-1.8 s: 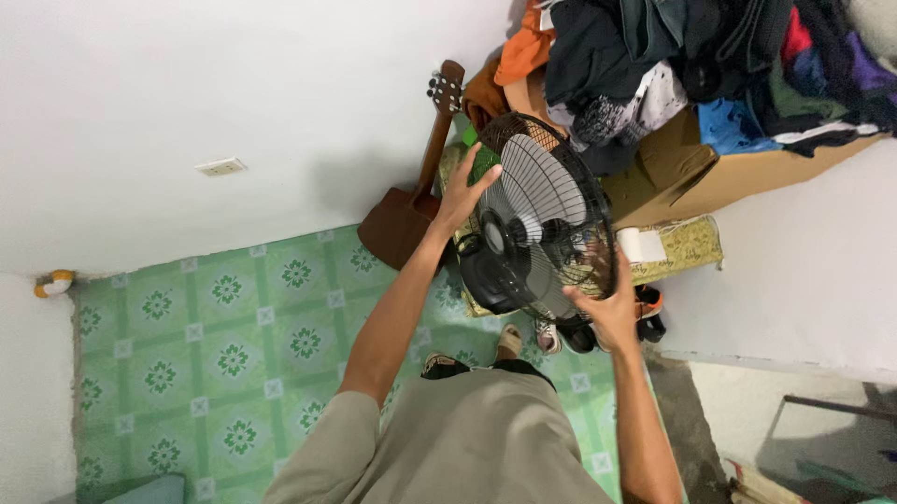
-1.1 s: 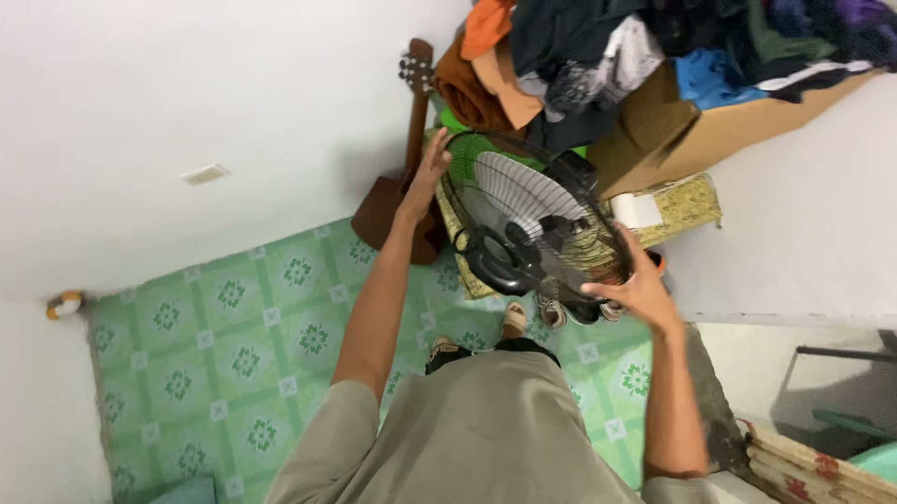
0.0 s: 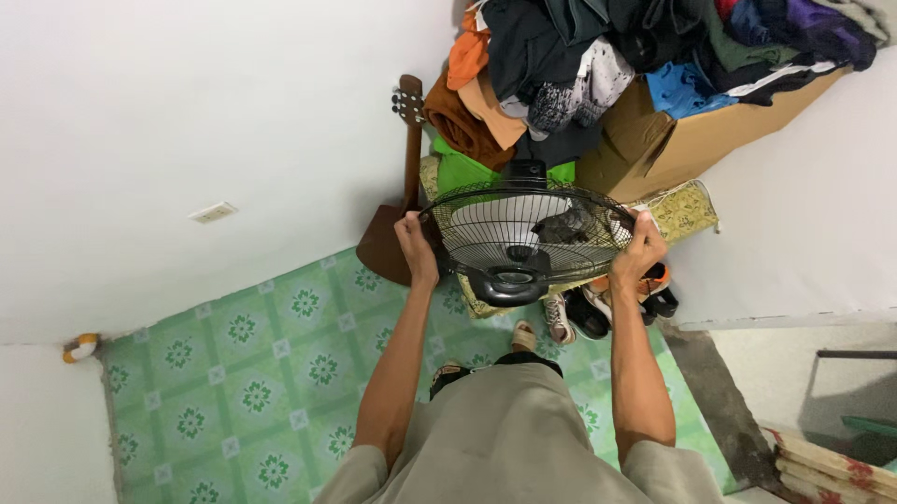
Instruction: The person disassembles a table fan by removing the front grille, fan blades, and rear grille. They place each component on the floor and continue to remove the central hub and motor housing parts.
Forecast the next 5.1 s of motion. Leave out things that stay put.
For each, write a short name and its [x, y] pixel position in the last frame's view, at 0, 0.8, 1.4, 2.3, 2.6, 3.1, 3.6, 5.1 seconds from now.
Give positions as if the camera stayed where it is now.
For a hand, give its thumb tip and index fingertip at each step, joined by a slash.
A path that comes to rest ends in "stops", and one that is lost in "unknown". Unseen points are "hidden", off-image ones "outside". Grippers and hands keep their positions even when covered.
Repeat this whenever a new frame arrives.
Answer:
black table fan: [524, 235] [533, 231] [530, 230] [534, 222] [532, 223] [534, 220] [533, 217] [523, 219]
round black wire front grille: [524, 252] [535, 248] [536, 244] [535, 238] [533, 238] [536, 238] [531, 235] [520, 236]
left hand: [409, 217]/[420, 218] [435, 217]/[432, 194] [490, 242]/[457, 176] [485, 242]/[452, 179] [484, 246]/[450, 179] [494, 241]/[453, 178] [496, 236]/[455, 177] [484, 243]/[450, 182]
right hand: [646, 214]/[628, 212] [633, 201]/[634, 190] [618, 187]/[615, 199] [615, 190]/[618, 208] [626, 185]/[617, 203] [637, 261]/[619, 259] [637, 249]/[631, 243] [627, 242]/[620, 235]

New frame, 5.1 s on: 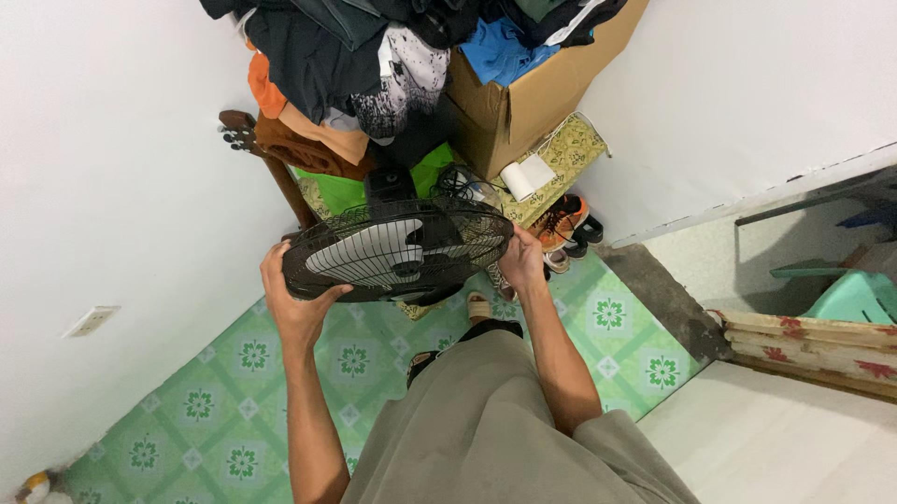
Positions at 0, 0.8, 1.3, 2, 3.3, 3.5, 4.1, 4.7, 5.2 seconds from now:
black table fan: [398, 244] [403, 240] [407, 244] [445, 253] [460, 249] [462, 250] [457, 257] [461, 256] [496, 251]
round black wire front grille: [401, 262] [407, 261] [411, 268] [461, 273] [473, 271] [475, 272] [471, 277] [474, 277] [508, 273]
left hand: [355, 288]/[293, 243] [358, 287]/[296, 241] [357, 290]/[291, 244] [343, 267]/[344, 252] [379, 284]/[361, 260] [379, 286]/[359, 263] [374, 303]/[350, 271] [377, 299]/[356, 269] [343, 267]/[359, 261]
right hand: [516, 225]/[508, 221] [528, 242]/[521, 236] [497, 271]/[522, 251] [532, 288]/[547, 259] [548, 281]/[549, 255] [550, 280]/[553, 254] [548, 285]/[550, 260] [552, 284]/[558, 257] [561, 290]/[569, 265]

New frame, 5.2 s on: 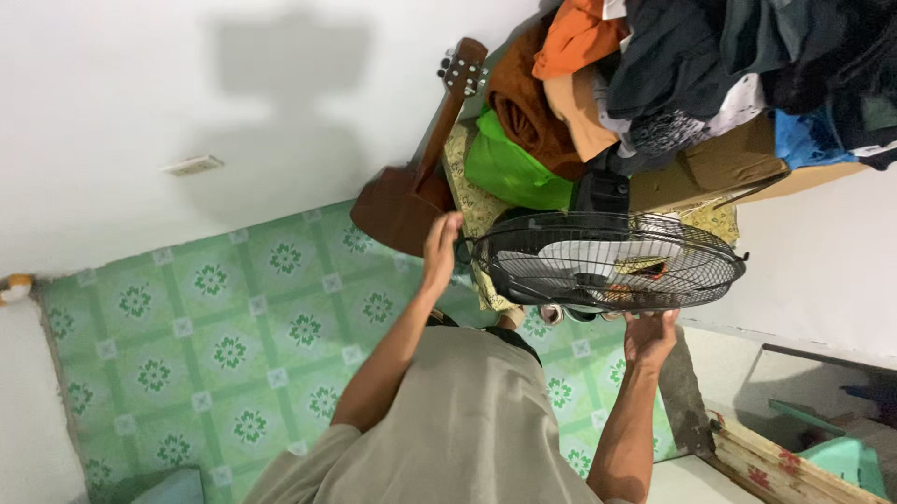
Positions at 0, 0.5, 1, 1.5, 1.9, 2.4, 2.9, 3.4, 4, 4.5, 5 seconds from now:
black table fan: [600, 249] [617, 246] [621, 255] [626, 263] [627, 266] [627, 263] [632, 271] [609, 247] [608, 296] stops
round black wire front grille: [605, 274] [620, 273] [623, 281] [629, 288] [630, 289] [629, 287] [634, 294] [612, 275] [595, 273] [569, 307] [561, 304]
left hand: [456, 220]/[465, 217] [486, 245]/[491, 247] [490, 233]/[502, 245] [503, 244]/[504, 251] [505, 244]/[502, 257] [505, 245]/[501, 260] [481, 220]/[499, 248] [478, 250]/[486, 249] [467, 246]/[478, 245] [455, 255]/[470, 244] [443, 267]/[459, 256]
right hand: [667, 309]/[672, 286] [672, 314]/[671, 289] [677, 318]/[673, 298] [674, 329]/[670, 307] [676, 329]/[671, 308] [675, 327]/[670, 306] [680, 337]/[675, 319] [663, 310]/[656, 294] [654, 302]/[662, 278] [644, 323]/[664, 303] [653, 321]/[657, 294]

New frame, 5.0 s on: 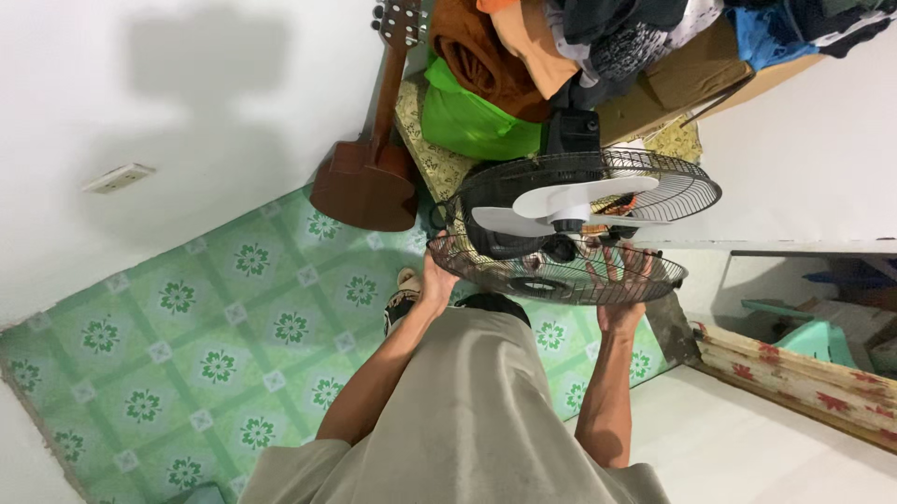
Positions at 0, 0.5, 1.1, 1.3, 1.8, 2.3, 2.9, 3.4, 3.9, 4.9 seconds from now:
round black wire front grille: [554, 272] [522, 352] [349, 451] [323, 408] [270, 342] [281, 326] [293, 330] [281, 389] stops
left hand: [430, 247]/[445, 233] [405, 287]/[429, 276] [308, 419]/[326, 399] [286, 421]/[295, 396] [284, 379]/[281, 375] [302, 366]/[302, 364] [323, 363]/[319, 359] [332, 385]/[334, 381] [328, 411]/[330, 405] [402, 301]/[381, 276]
right hand: [646, 279]/[649, 251] [599, 345]/[626, 304] [494, 411]/[488, 383] [457, 415]/[456, 392] [397, 406]/[393, 402] [408, 426]/[407, 431] [422, 431]/[416, 437] [395, 425]/[389, 429] [399, 391]/[392, 384] [447, 299]/[457, 290]

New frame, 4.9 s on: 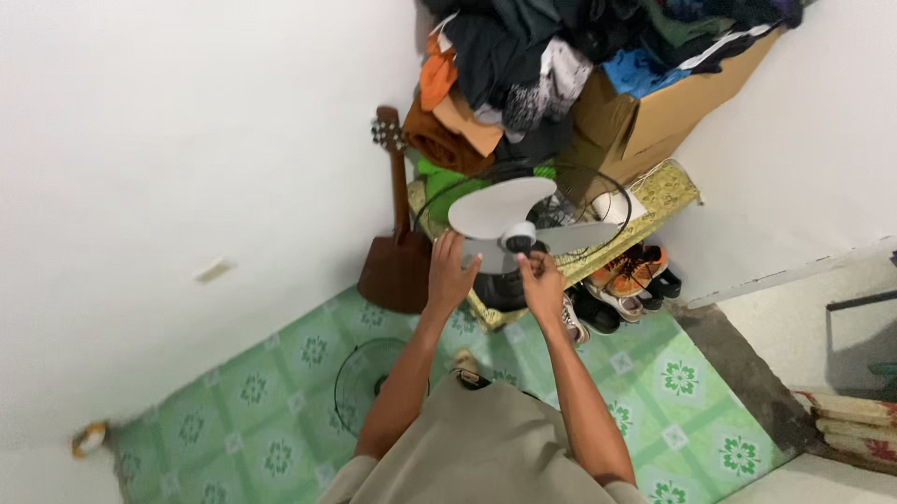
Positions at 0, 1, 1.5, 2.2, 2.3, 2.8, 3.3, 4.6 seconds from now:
black blade hub nut: [519, 244] [525, 253] stops
left hand: [481, 253]/[464, 229] [508, 247]/[503, 234] [510, 246]/[506, 238] [515, 245]/[513, 236] [515, 246]/[512, 238] stops
right hand: [522, 256]/[532, 253] [512, 250]/[533, 261] [522, 250]/[529, 264] [520, 261]/[550, 258] [516, 261]/[541, 261] [509, 266]/[545, 258] [510, 269]/[550, 257] [505, 269]/[538, 265]

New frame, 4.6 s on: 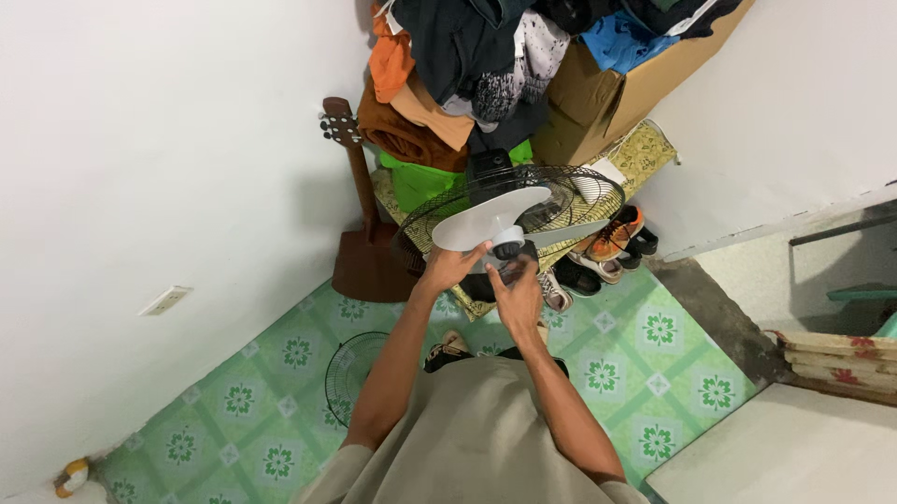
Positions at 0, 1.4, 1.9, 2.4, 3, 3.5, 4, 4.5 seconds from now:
right hand: [487, 268]/[519, 257] [493, 261]/[524, 244] [491, 261]/[523, 250] [489, 260]/[519, 248] [489, 262]/[522, 250] [502, 253]/[518, 255] [500, 252]/[511, 266] [489, 263]/[513, 245]

